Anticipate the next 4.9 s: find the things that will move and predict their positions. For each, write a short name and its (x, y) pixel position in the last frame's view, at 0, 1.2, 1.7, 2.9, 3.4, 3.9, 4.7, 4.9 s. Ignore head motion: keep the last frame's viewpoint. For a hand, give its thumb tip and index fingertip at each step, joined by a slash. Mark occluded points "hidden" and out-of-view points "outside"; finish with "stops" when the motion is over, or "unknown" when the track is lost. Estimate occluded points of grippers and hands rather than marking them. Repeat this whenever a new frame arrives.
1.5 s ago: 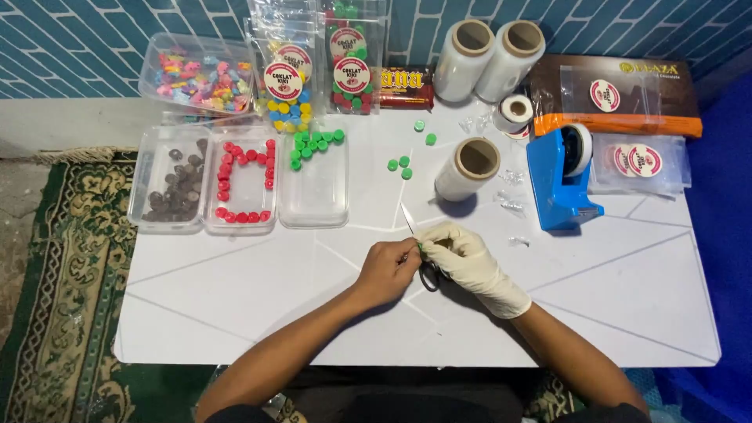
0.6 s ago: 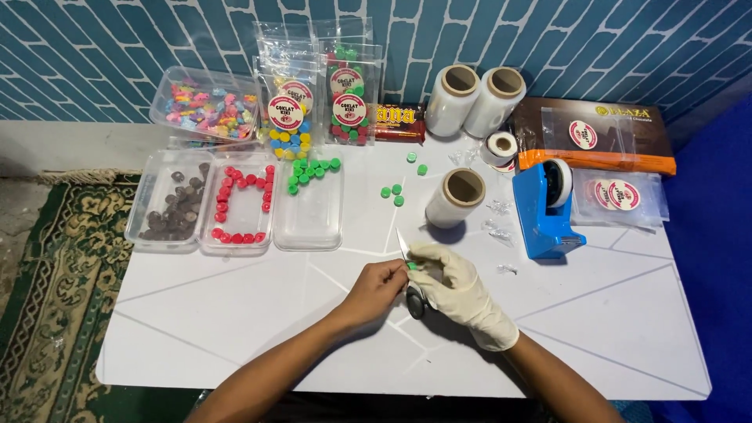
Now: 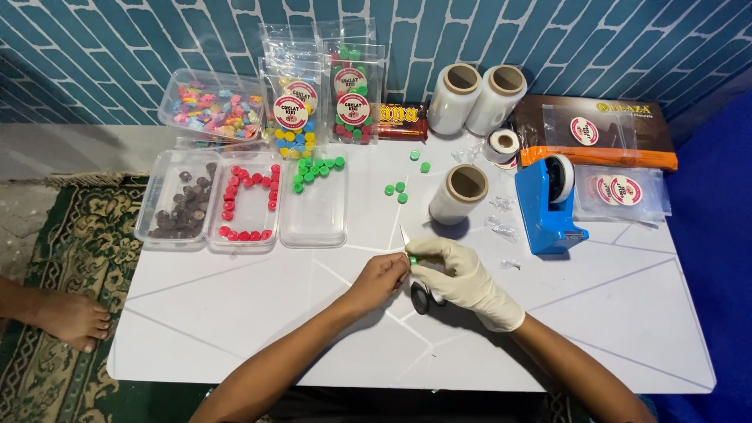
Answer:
round green candy: (412, 260) hidden hidden hidden (420, 271) (417, 265) (388, 233) (387, 230)
left hand: (408, 268)/(403, 280) (413, 270)/(409, 278) (412, 272)/(408, 288) (418, 271)/(410, 291) (415, 274)/(410, 289) (412, 271)/(405, 288) (381, 238)/(390, 254) (382, 236)/(390, 252)
right hand: (410, 271)/(412, 249) (418, 270)/(416, 254) (415, 262)/(416, 259) (424, 260)/(420, 263) (426, 260)/(419, 264) (421, 270)/(422, 252) (410, 296)/(428, 280) (424, 294)/(428, 270)

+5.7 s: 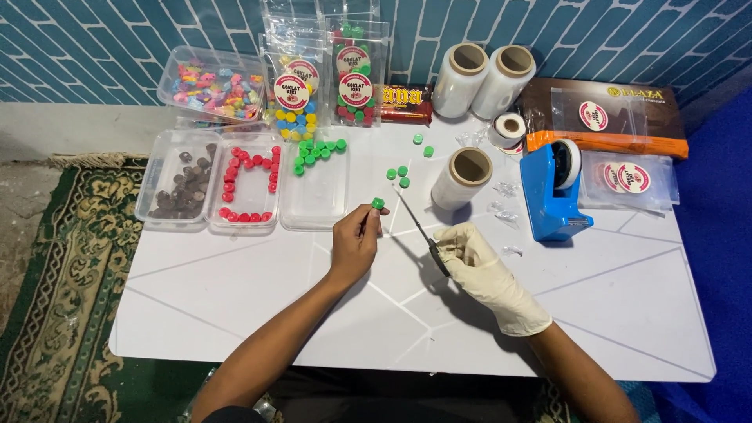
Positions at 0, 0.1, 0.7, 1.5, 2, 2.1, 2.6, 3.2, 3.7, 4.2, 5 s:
black-handled scissors: (428, 237) (430, 237) (416, 253) (411, 255) (413, 259) (412, 260) (414, 259) (427, 235) stops
round green candy: (377, 203) (377, 203) (394, 216) (393, 218) (395, 218) (394, 217) (396, 217) (403, 231) (407, 235) (419, 249) (417, 248)
left hand: (374, 208)/(386, 216) (373, 209)/(385, 217) (388, 224)/(392, 234) (382, 219)/(390, 237) (385, 219)/(392, 236) (385, 219)/(392, 236) (385, 219)/(393, 235) (395, 229)/(395, 243) (396, 231)/(401, 247) (408, 245)/(410, 261) (409, 247)/(412, 231)
right hand: (442, 258)/(443, 235) (436, 265)/(439, 239) (422, 281)/(427, 256) (416, 278)/(420, 263) (419, 277)/(423, 267) (418, 278)/(424, 267) (417, 280)/(424, 268) (445, 254)/(447, 240) (431, 249)/(436, 233) (418, 258)/(420, 240) (430, 244)/(429, 227)

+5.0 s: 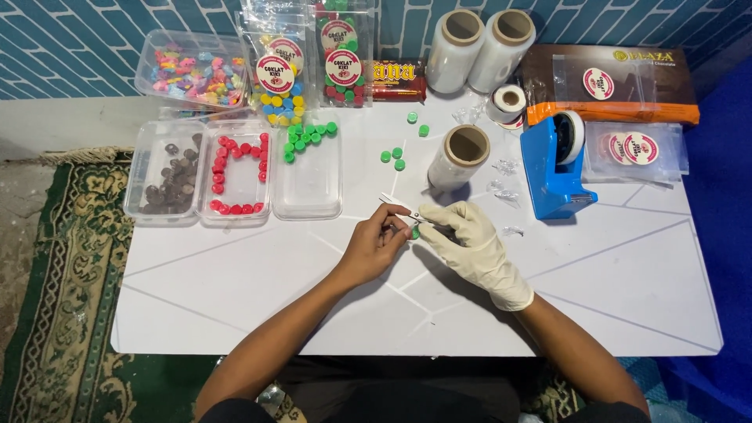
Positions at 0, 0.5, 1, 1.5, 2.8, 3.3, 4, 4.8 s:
left hand: (405, 233)/(408, 215) (411, 235)/(409, 219) (435, 248)/(439, 242) (444, 262)/(439, 267) (504, 314)/(503, 298) (544, 327)/(538, 324) (410, 248)/(403, 222) (408, 233)/(403, 220)
right hand: (427, 228)/(426, 211) (477, 199)/(484, 192) (465, 203)/(456, 186) (429, 229)/(424, 207) (436, 218)/(490, 175) (497, 209)/(586, 149) (515, 191)/(503, 195) (563, 184)/(564, 183)

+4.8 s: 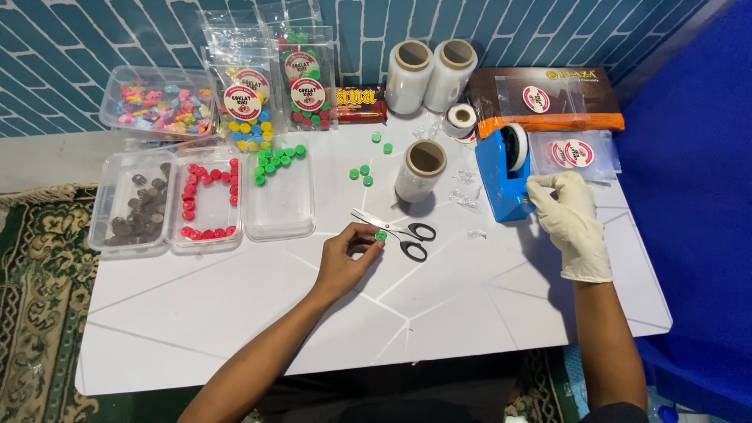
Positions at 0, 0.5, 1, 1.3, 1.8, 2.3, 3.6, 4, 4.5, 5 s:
left hand: (383, 243)/(377, 231) (382, 243)/(377, 230) (377, 240)/(374, 230) (381, 242)/(376, 228) (385, 242)/(382, 225) (393, 238)/(391, 221) stops
right hand: (518, 187)/(519, 187) (523, 182)/(526, 187) (549, 203)/(543, 209) (533, 204)/(538, 212) (481, 229)/(471, 238) (406, 221)/(402, 220) (401, 227)/(397, 225) (398, 231)/(394, 227) (399, 232)/(393, 224) (402, 231)/(400, 214)

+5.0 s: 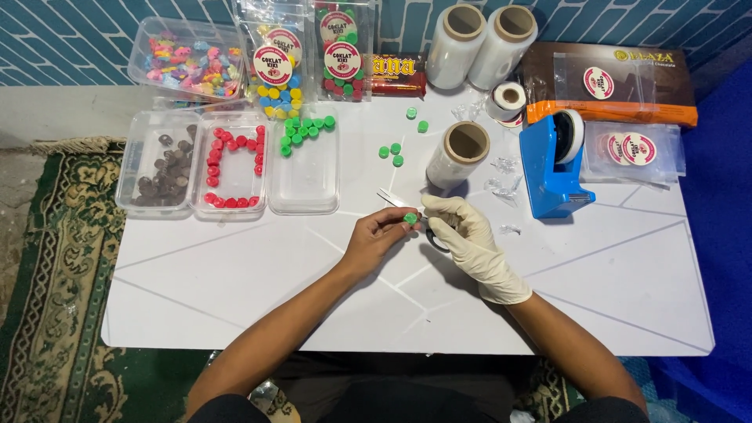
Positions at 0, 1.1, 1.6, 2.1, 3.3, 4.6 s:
round green candy: (410, 217) (394, 207) (417, 228) stops
left hand: (412, 225)/(415, 209) (395, 212)/(399, 200) (418, 234)/(416, 219) (420, 240)/(420, 224) (416, 238)/(418, 231) (417, 234)/(417, 227)

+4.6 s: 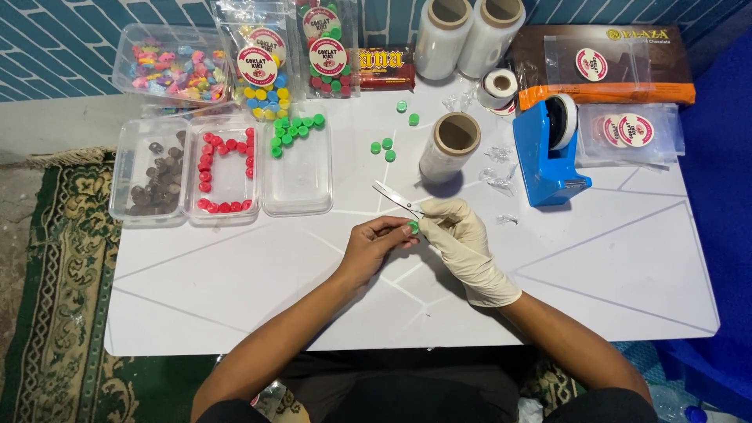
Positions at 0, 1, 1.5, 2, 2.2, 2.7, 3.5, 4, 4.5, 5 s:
round green candy: (414, 227) (412, 224) (416, 231) (418, 232) (416, 231) (415, 226) (398, 218) (377, 197) (370, 201) (370, 170)
left hand: (411, 229)/(412, 222) (411, 230)/(410, 222) (413, 232)/(415, 222) (414, 235)/(417, 223) (412, 232)/(416, 220) (414, 234)/(412, 219) (396, 223)/(399, 208) (377, 204)/(378, 195) (364, 204)/(365, 188) (377, 215)/(366, 191)
right hand: (420, 221)/(429, 206) (414, 227)/(421, 205) (422, 219)/(421, 201) (423, 225)/(423, 206) (421, 223)/(421, 203) (416, 231)/(424, 205) (425, 221)/(424, 209) (424, 225)/(422, 212) (419, 232)/(415, 217) (416, 233)/(412, 220)

